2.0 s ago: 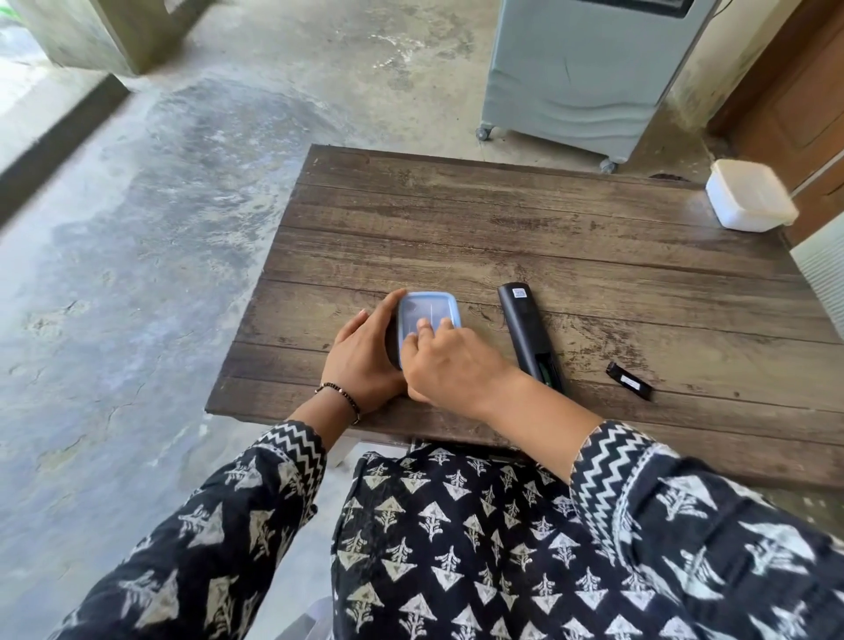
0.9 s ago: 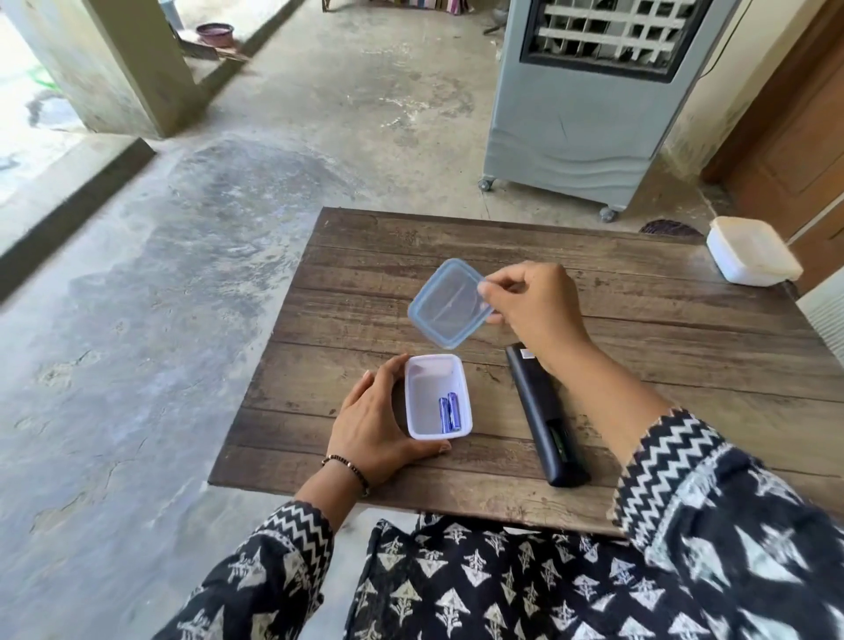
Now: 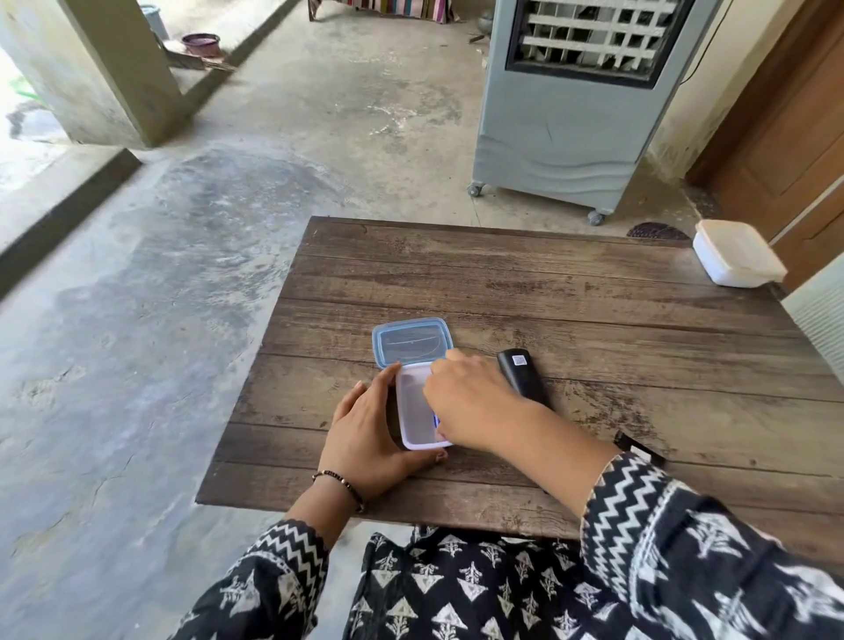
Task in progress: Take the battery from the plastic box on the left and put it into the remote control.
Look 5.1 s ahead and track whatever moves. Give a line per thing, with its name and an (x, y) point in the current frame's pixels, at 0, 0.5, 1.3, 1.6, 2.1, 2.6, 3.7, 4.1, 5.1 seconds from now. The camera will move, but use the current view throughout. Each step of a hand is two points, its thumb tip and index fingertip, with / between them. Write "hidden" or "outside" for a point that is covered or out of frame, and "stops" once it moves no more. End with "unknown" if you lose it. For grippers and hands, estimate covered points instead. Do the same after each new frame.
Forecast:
black remote control: (527, 385) (527, 385) (542, 400) (541, 399) (540, 432) (542, 432) (505, 424) (371, 409) (389, 429)
blue and white battery: (443, 409) (449, 394) (636, 451) (642, 455) (627, 460) (564, 473) (509, 432) (475, 433) (390, 437)
blue and white battery: (449, 417) (449, 417) (449, 417) (449, 417) (449, 417) (449, 417) (449, 417) (449, 417) (450, 393)
left hand: (450, 451)/(397, 359) (455, 468)/(390, 354) (583, 439)/(519, 402) (561, 441)/(518, 417) (533, 413)/(558, 439) (512, 405)/(574, 435) (465, 398)/(537, 415) (324, 390)/(401, 390) (359, 403)/(412, 403)
right hand: (437, 412)/(431, 388) (441, 396)/(444, 387) (639, 445)/(642, 428) (651, 454)/(646, 435) (626, 470)/(628, 430) (570, 497)/(572, 478) (576, 472)/(541, 441) (455, 408)/(447, 400) (445, 395)/(442, 374)

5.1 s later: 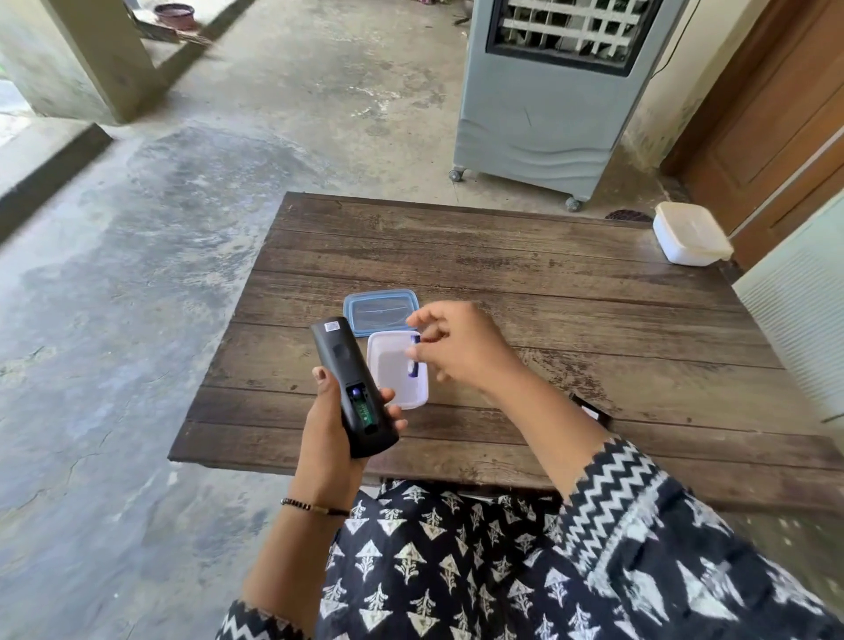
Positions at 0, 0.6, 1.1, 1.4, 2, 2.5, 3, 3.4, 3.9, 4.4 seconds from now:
black remote control: (353, 387) (510, 396) (528, 407) (531, 414) (524, 410) (525, 416) (512, 409) (502, 419) (496, 419) (492, 420)
black battery cover: (592, 410) (592, 410) (592, 410) (592, 410) (592, 410) (592, 410) (592, 410) (594, 412) (574, 401) (552, 428)
blue and white battery: (414, 356) (521, 445) (530, 451) (530, 446) (527, 443) (527, 448) (512, 437) (503, 443) (496, 442) (496, 440)
left hand: (324, 361)/(376, 363) (479, 382)/(551, 418) (505, 392)/(562, 428) (502, 395)/(569, 432) (492, 395)/(554, 431) (526, 398)/(538, 406) (495, 387)/(534, 420) (472, 389)/(529, 412) (462, 389)/(517, 404) (465, 389)/(516, 407)
right hand: (408, 357)/(406, 338) (522, 462)/(529, 452) (562, 481)/(541, 471) (554, 479)/(545, 477) (546, 482)/(536, 467) (548, 468)/(535, 467) (541, 471)/(513, 446) (591, 416)/(591, 390) (564, 401)/(563, 385) (561, 425)/(567, 415)

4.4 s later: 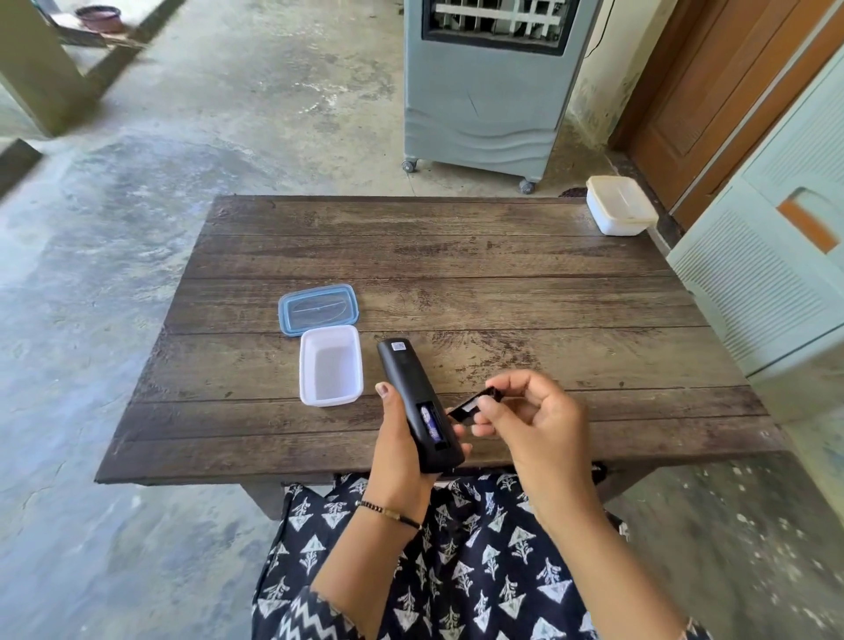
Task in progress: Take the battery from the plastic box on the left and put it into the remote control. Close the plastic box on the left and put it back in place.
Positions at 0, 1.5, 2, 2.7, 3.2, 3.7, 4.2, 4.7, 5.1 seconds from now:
small white plastic box: (331, 366) (331, 366) (331, 366) (331, 366) (331, 366) (331, 366) (335, 363) (343, 370) (346, 387)
blue-rimmed clear lid: (318, 309) (318, 309) (318, 309) (318, 309) (318, 309) (318, 309) (316, 308) (362, 293) (350, 354)
black remote control: (419, 404) (425, 393) (414, 386) (446, 369) (464, 374) stops
black battery cover: (473, 405) (440, 416) (429, 416) hidden hidden hidden hidden hidden hidden
left hand: (388, 376)/(446, 388) (405, 381)/(465, 403) (393, 369)/(454, 378) (442, 392)/(443, 356) (467, 412)/(462, 372) (395, 380)/(380, 345) (311, 374)/(294, 363) (325, 395)/(317, 381) (326, 414)/(315, 395)
right hand: (483, 401)/(485, 391) (457, 443)/(442, 428) (464, 443)/(433, 422) (460, 442)/(462, 394) (484, 426)/(480, 396) (455, 381)/(453, 356) (368, 317)/(350, 315) (398, 310)/(398, 317) (393, 358)/(384, 359)

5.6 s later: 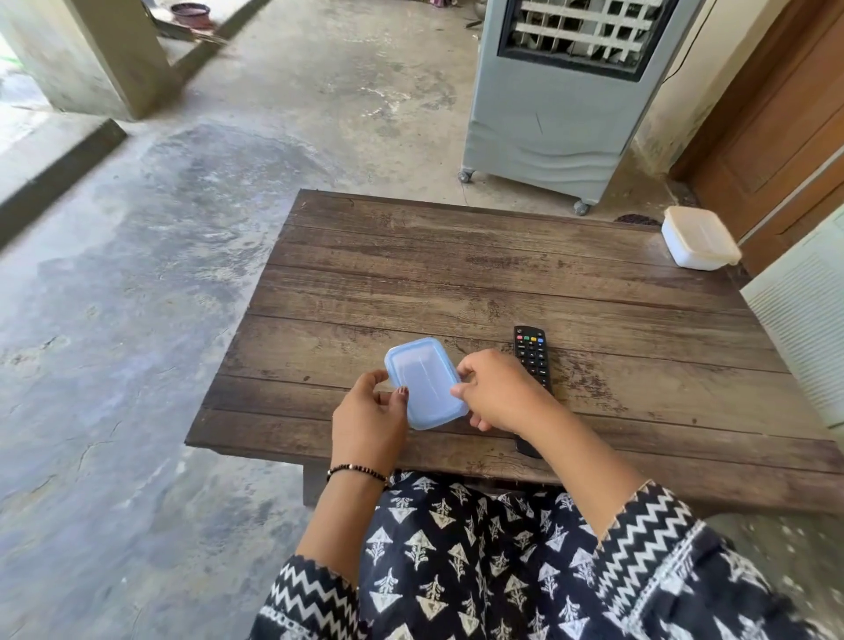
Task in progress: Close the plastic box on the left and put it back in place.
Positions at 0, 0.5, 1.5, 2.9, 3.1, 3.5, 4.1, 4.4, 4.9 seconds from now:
small white plastic box: (426, 387) (428, 379) (435, 418) (267, 406) (254, 408) (247, 410) (224, 412) stops
blue-rimmed clear lid: (426, 383) (429, 375) (434, 416) (266, 402) (254, 404) (246, 406) (223, 408) stops
black remote control: (533, 380) (533, 380) (533, 380) (533, 380) (533, 380) (533, 380) (533, 380) (533, 380) (534, 351)
left hand: (403, 385)/(392, 371) (404, 373)/(391, 350) (439, 363)/(416, 391) (232, 376)/(229, 394) (208, 388)/(211, 391) (193, 396)/(203, 396) (296, 348)/(288, 331) (479, 414)/(478, 396) (518, 390)/(524, 374)
right hand: (453, 385)/(457, 387) (459, 382)/(458, 367) (468, 406)/(440, 382) (295, 384)/(301, 401) (282, 386)/(288, 402) (269, 388)/(274, 404) (416, 395)/(409, 388) (542, 418)/(544, 400) (544, 399)/(540, 369)

